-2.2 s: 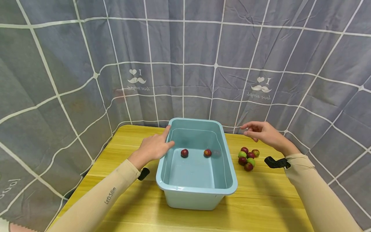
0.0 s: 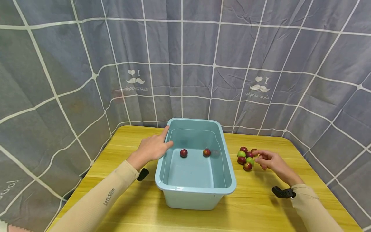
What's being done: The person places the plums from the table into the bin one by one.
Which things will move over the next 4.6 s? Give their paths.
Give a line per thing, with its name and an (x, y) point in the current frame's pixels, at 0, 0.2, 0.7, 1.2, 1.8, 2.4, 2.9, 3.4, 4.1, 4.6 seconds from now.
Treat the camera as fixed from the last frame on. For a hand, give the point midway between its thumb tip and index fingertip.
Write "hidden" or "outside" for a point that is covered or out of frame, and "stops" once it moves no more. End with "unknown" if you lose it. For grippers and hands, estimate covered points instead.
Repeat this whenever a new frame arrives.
right hand: (253, 157) (252, 159) (250, 163) (249, 164) (248, 165) (250, 161) (250, 160) (249, 161) (251, 162) (253, 161)

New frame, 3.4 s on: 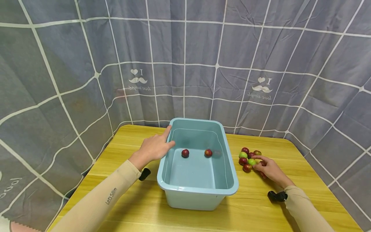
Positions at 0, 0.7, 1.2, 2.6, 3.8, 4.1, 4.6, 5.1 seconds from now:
green plum: (252, 162) (254, 162) (256, 162) (256, 145) (237, 126) (230, 125) (217, 124) (205, 124)
right hand: (251, 162) (252, 163) (254, 162) (256, 145) (237, 127) (230, 125) (217, 125) (205, 126)

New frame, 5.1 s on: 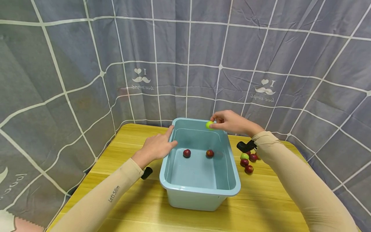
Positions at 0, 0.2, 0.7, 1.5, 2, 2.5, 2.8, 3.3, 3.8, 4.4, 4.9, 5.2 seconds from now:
green plum: (209, 125) (206, 125) (198, 127) (198, 148) stops
right hand: (208, 126) (204, 127) (198, 128) (198, 130) (208, 129) (219, 129) (227, 132) (238, 138) (245, 145) (249, 153) (250, 158) (249, 160)

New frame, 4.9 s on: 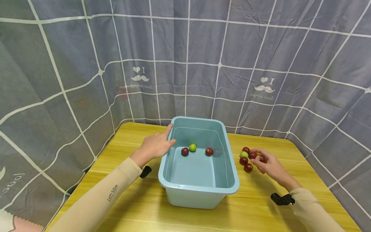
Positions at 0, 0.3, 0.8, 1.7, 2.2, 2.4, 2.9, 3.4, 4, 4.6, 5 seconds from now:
dark red plum: (248, 168) (248, 168) (248, 168) (248, 168) (248, 168) (248, 168) (248, 168) (248, 167) (249, 166) (248, 161) (248, 158)
right hand: (249, 156) (248, 158) (248, 162) (249, 164) (248, 164) (248, 165) (247, 166) (248, 166) (247, 164) (247, 161) (247, 157)

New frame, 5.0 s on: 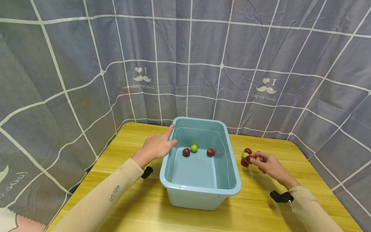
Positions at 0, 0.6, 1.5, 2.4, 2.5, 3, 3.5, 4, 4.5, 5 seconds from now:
dark red plum: (249, 160) (248, 152) (245, 142) (238, 132) (237, 131) (232, 128) (224, 125) (217, 123) (210, 124) (204, 125)
right hand: (248, 159) (247, 152) (244, 143) (238, 132) (236, 131) (231, 127) (223, 124) (215, 124) (207, 125) (201, 126)

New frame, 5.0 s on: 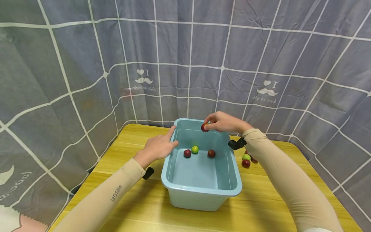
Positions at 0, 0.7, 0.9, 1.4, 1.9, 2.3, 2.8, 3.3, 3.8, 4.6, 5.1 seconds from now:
dark red plum: (205, 128) (204, 133) (210, 156) stops
right hand: (202, 127) (201, 135) (201, 134) (207, 130) (220, 132) (232, 137) (241, 142) (244, 148) (245, 151) (246, 156) (245, 157)

